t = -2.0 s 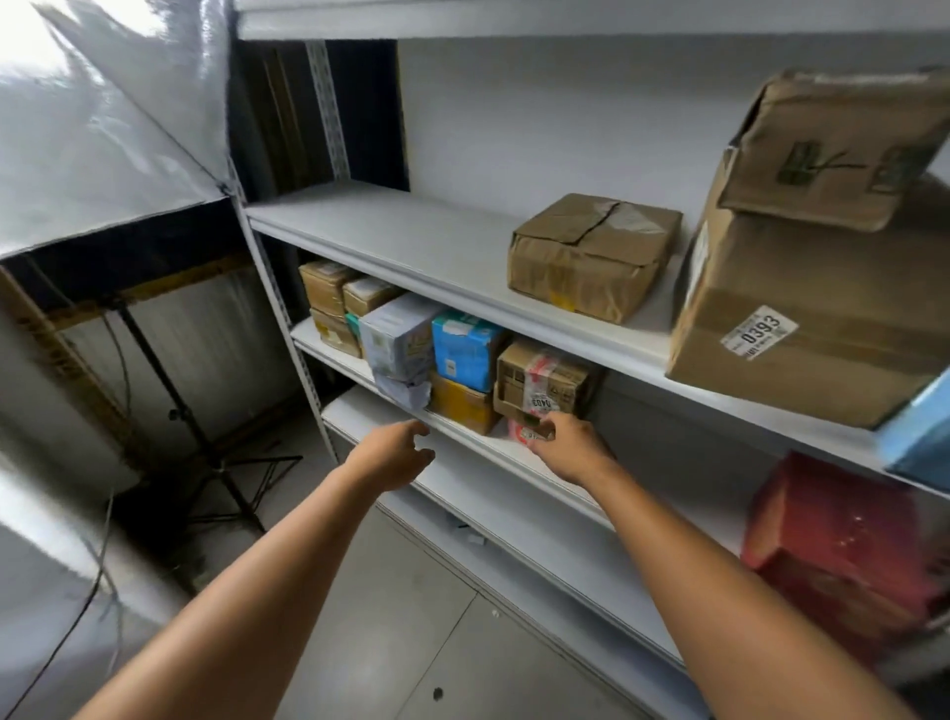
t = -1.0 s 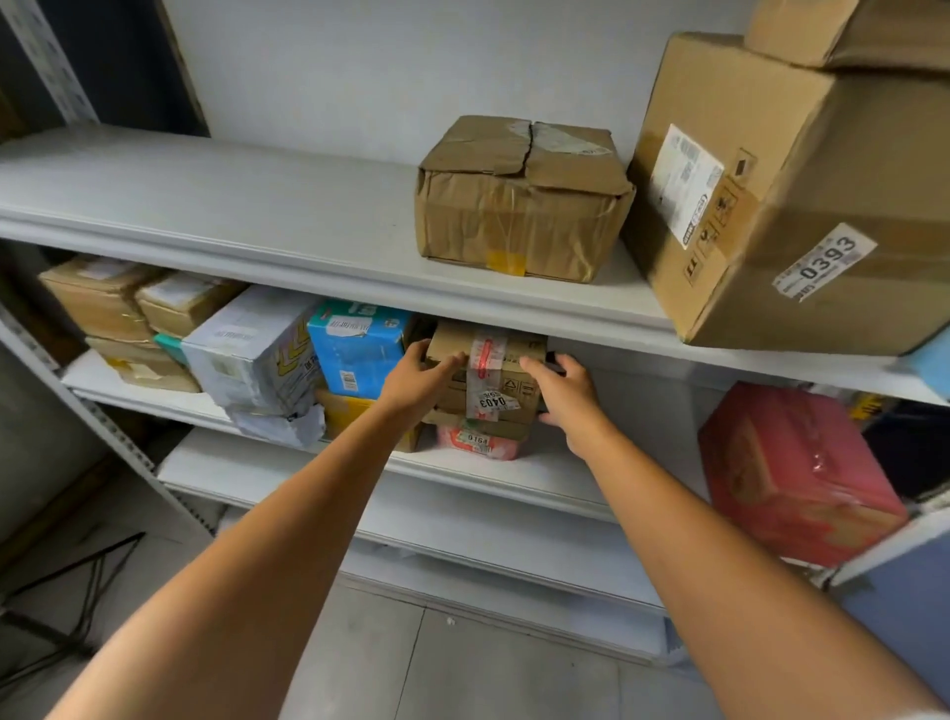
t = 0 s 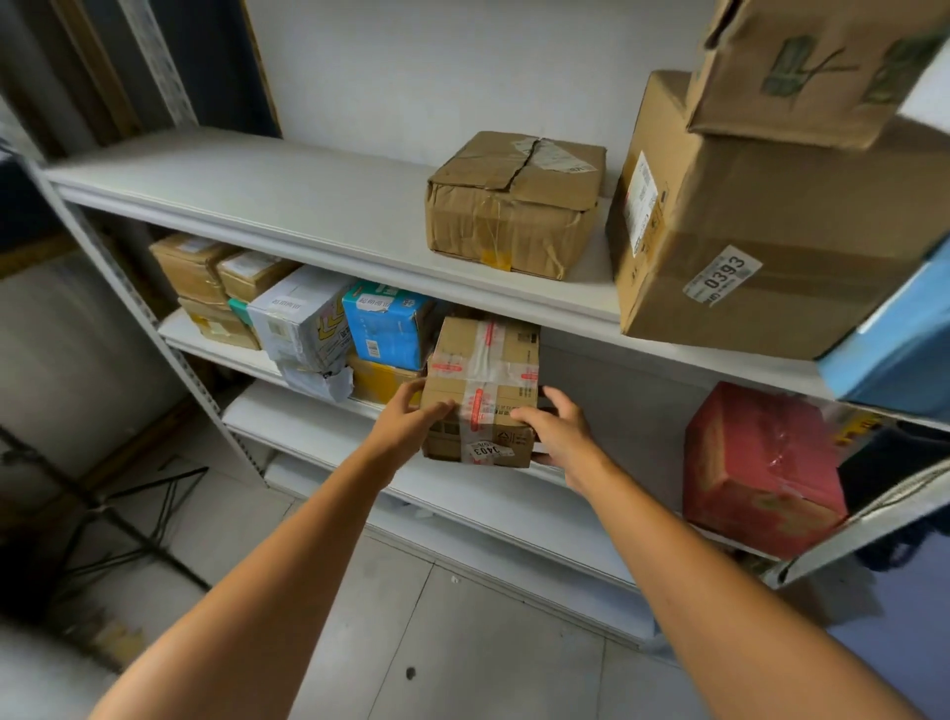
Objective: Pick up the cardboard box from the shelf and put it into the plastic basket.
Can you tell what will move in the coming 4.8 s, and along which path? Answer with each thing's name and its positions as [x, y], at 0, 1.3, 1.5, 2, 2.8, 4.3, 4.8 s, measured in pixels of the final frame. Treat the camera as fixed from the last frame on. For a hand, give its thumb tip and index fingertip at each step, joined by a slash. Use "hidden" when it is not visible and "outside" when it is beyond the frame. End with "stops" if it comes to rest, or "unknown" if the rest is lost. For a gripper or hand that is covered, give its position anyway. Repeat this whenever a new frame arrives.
cardboard box with red-and-white tape: [481, 389] [352, 341] [345, 336] [323, 323] [365, 364] [780, 460] [787, 456]
left hand: [452, 405]/[436, 383] [318, 422]/[274, 354] [309, 407]/[261, 347] [300, 390]/[250, 336] [336, 416]/[302, 366] [775, 477]/[744, 423] [783, 458]/[748, 417]
right hand: [512, 410]/[534, 387] [404, 403]/[422, 341] [389, 400]/[415, 338] [339, 401]/[383, 323] [390, 406]/[422, 353] [829, 489]/[867, 471] [845, 474]/[873, 461]

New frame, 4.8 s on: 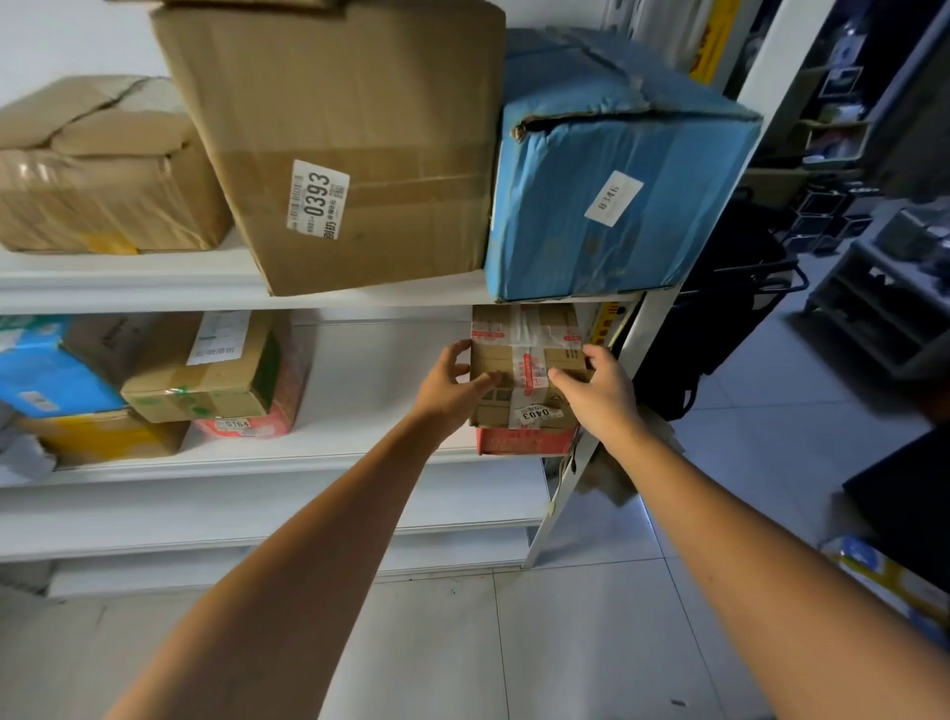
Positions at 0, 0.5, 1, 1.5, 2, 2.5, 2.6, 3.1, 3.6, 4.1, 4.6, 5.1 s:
flat cardboard box with green tape and white label: [208, 365] [208, 365] [208, 365] [179, 362] [200, 363] [208, 390] [211, 399] [151, 478] outside outside hidden hidden
left hand: [500, 372]/[473, 341] [366, 415]/[356, 390] [144, 469]/[132, 446] [155, 400]/[130, 388] [165, 381]/[143, 371] [173, 445]/[138, 416] [173, 462]/[136, 434] [130, 575]/[49, 525] outside outside unknown
right hand: [553, 368]/[576, 346] [472, 373]/[478, 349] [255, 425]/[278, 392] [216, 380]/[249, 357] [222, 371]/[251, 357] [246, 425]/[295, 376] [257, 438]/[304, 380] [225, 537]/[258, 434] outside outside outside unknown

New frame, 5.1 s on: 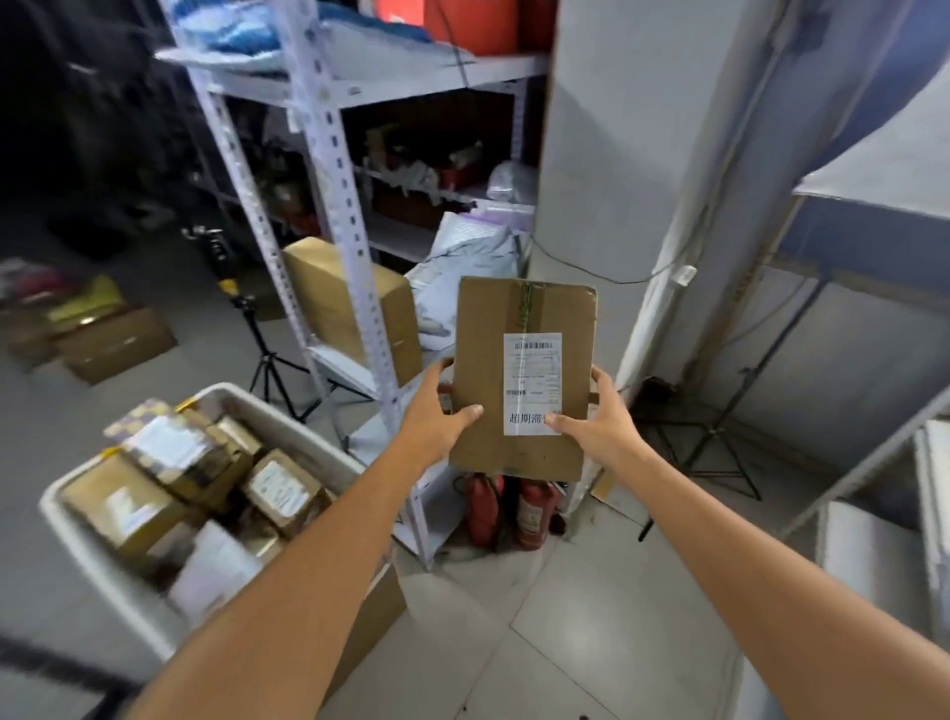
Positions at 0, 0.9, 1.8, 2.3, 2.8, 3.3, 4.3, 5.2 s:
flat cardboard box with green tape and white label: [524, 379] [230, 458] [197, 537] [206, 549] [202, 542] [182, 535] hidden hidden
left hand: [482, 405]/[449, 360] [216, 509]/[159, 495] [194, 579]/[152, 581] [207, 588]/[168, 593] [193, 573]/[173, 583] [180, 464]/[173, 457] [492, 337]/[491, 321] [839, 494]/[860, 489]
right hand: [544, 415]/[583, 367] [281, 475]/[291, 426] [239, 543]/[246, 511] [237, 543]/[243, 520] [237, 517]/[246, 507] [254, 419]/[269, 408] [583, 352]/[601, 340] outside

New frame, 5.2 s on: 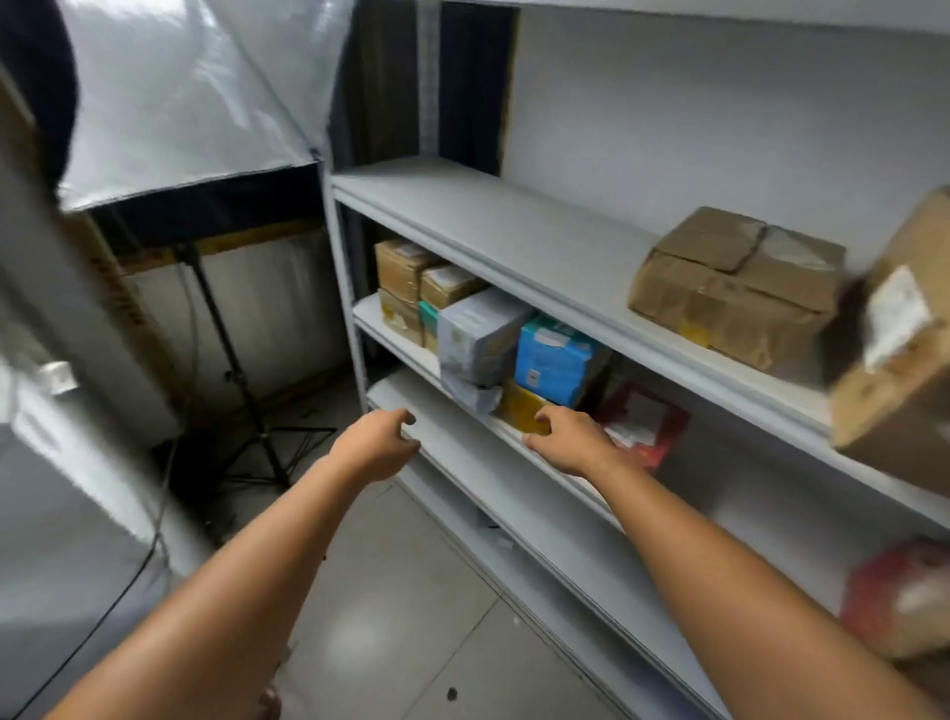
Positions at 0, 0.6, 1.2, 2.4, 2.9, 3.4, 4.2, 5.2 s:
small red box with white label: [640, 425] [640, 425] [632, 433] [626, 476] [625, 478] [614, 479] [432, 447] outside
left hand: [415, 440]/[412, 419] [581, 458]/[572, 441] [613, 438]/[592, 415] [611, 473]/[596, 453] [610, 470]/[600, 442] [595, 481]/[583, 448] [409, 470]/[370, 427] outside
right hand: [522, 434]/[537, 417] [661, 472]/[667, 468] [647, 444]/[667, 439] [644, 487]/[668, 474] [639, 488]/[675, 472] [631, 496]/[663, 465] [460, 457]/[474, 401] outside

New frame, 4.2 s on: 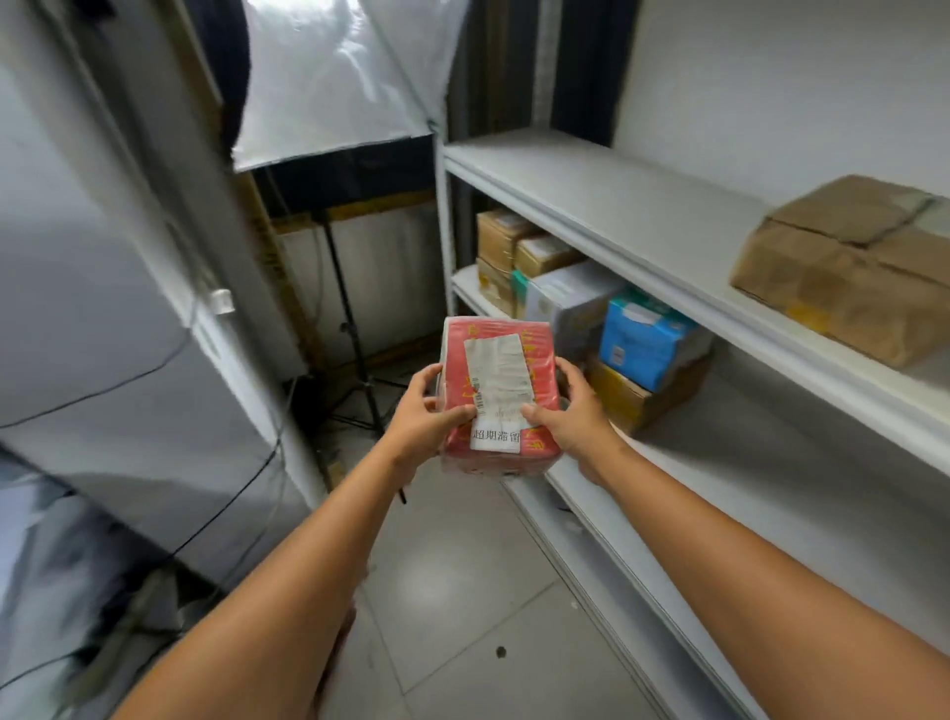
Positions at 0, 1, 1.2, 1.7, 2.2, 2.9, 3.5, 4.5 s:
small red box with white label: [500, 393] [164, 709] outside outside outside outside outside hidden
left hand: [476, 409]/[448, 367] outside outside outside unknown
right hand: [525, 407]/[547, 359] [205, 653]/[179, 586] outside outside outside outside outside outside

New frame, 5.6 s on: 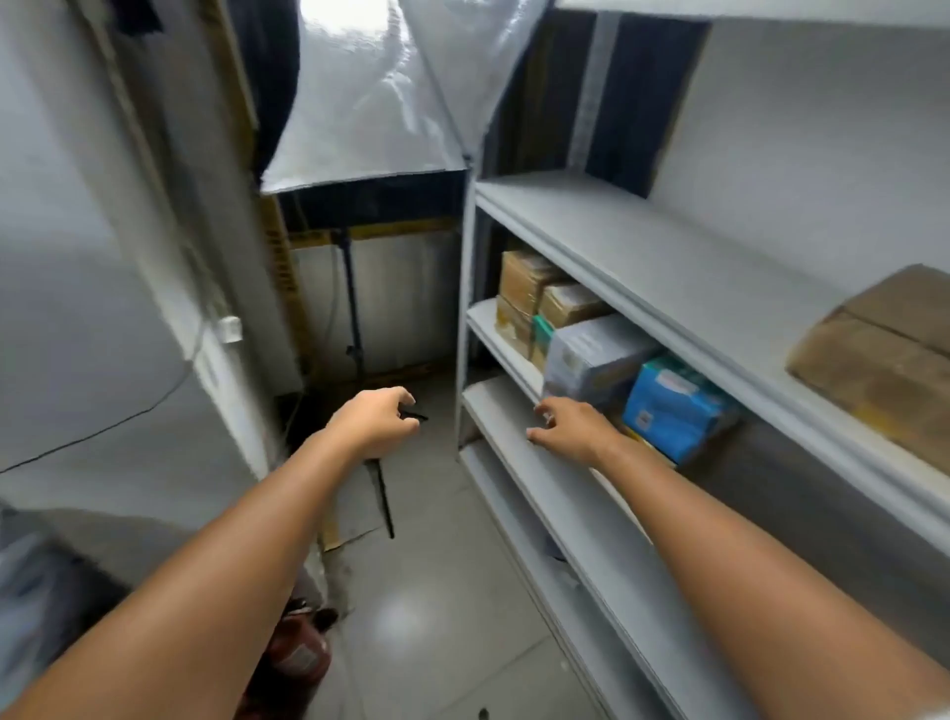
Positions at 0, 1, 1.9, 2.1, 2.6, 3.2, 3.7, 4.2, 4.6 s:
blue and teal box: [678, 408] [678, 408] [664, 405] [658, 409] [635, 429] [534, 386] [420, 330] [338, 365] [272, 479]
left hand: [415, 419]/[413, 401] [636, 399]/[629, 387] [646, 377]/[644, 369] [634, 382]/[637, 372] [603, 412]/[602, 398] [499, 385]/[493, 366] [388, 341]/[372, 313] [310, 391]/[273, 359] [249, 529]/[183, 510]
right hand: [525, 429]/[536, 407] [723, 417]/[727, 427] [698, 404]/[704, 404] [686, 415]/[702, 421] [654, 442]/[686, 439] [558, 407]/[579, 379] [442, 341]/[458, 307] [362, 366]/[368, 339] [304, 480]/[303, 441]

